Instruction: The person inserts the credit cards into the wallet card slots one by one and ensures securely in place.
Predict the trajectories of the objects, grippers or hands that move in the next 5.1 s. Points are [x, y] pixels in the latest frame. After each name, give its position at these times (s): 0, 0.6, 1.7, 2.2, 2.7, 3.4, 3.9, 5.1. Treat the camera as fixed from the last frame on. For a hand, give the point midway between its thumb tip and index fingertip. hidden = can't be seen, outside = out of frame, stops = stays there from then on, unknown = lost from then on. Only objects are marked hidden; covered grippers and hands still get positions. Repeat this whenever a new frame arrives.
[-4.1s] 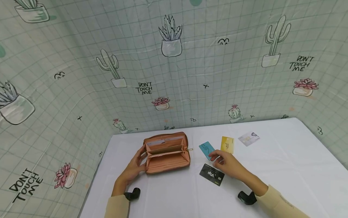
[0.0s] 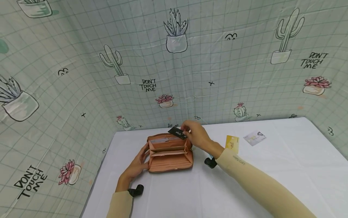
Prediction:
right hand: [184, 131] [182, 131] [180, 133] [180, 135] [181, 135] [181, 136] [181, 137] [181, 139]

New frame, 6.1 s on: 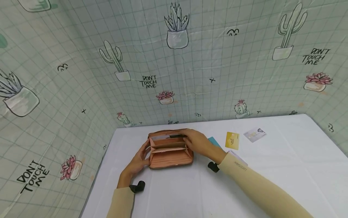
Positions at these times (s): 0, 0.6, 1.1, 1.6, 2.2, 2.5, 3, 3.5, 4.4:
salmon-pink zip wallet: [171, 150] [170, 149] [171, 149] [171, 149] [171, 149] [171, 149] [173, 150] [175, 152] [180, 159]
pale lavender card: [160, 137] [160, 137] [160, 137] [160, 137] [160, 139] [160, 139] [161, 142] [162, 147] [167, 158]
left hand: [153, 149] [153, 149] [153, 150] [153, 150] [151, 148] [150, 140] [153, 141] [156, 145] [167, 154]
right hand: [182, 135] [192, 143] [194, 153] [194, 155] [194, 154] [194, 154] [197, 148] [198, 148] [196, 157]

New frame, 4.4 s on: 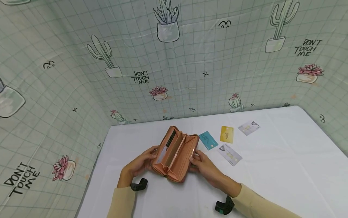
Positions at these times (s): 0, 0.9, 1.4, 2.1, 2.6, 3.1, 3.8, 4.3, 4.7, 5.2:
salmon-pink zip wallet: [175, 154] [177, 153] [175, 148] [177, 145] stops
black VIP card: [171, 139] [165, 142] [162, 141] [163, 143] [160, 147] [160, 149] [164, 157] [164, 157] [165, 158] [166, 159]
pale lavender card: [162, 154] [164, 159] [165, 157] [171, 157] [174, 157] [178, 157] [183, 157] stops
left hand: [162, 151] [163, 141] [161, 142] [154, 136] [154, 140] [153, 144] [155, 155] [154, 148] [157, 148] [157, 150]
right hand: [191, 152] [193, 142] [195, 149] [199, 145] [198, 137] [198, 134] [195, 128] stops

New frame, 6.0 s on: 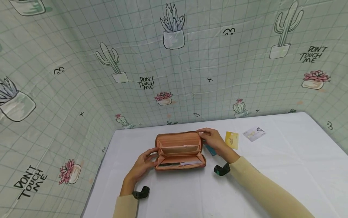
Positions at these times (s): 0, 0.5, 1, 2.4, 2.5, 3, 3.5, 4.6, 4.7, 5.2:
silver card with purple emblem: [236, 160] [236, 160] [236, 160] [235, 161] [235, 160] [221, 146] [202, 137] [171, 132] [170, 132] [167, 135]
right hand: [199, 132] [215, 136] [236, 153] [238, 156] [238, 154] [226, 143] [208, 134] [177, 130] [175, 130] [172, 131]

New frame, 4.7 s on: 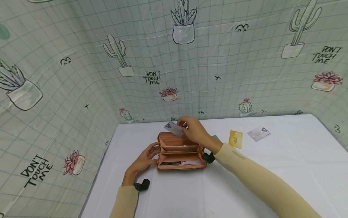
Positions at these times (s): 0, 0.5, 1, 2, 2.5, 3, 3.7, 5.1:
silver card with purple emblem: [175, 129] [172, 132] [171, 133] [170, 135] stops
right hand: [180, 127] [177, 128] [172, 130] [173, 134] [174, 135] [173, 138] [195, 132] [214, 143]

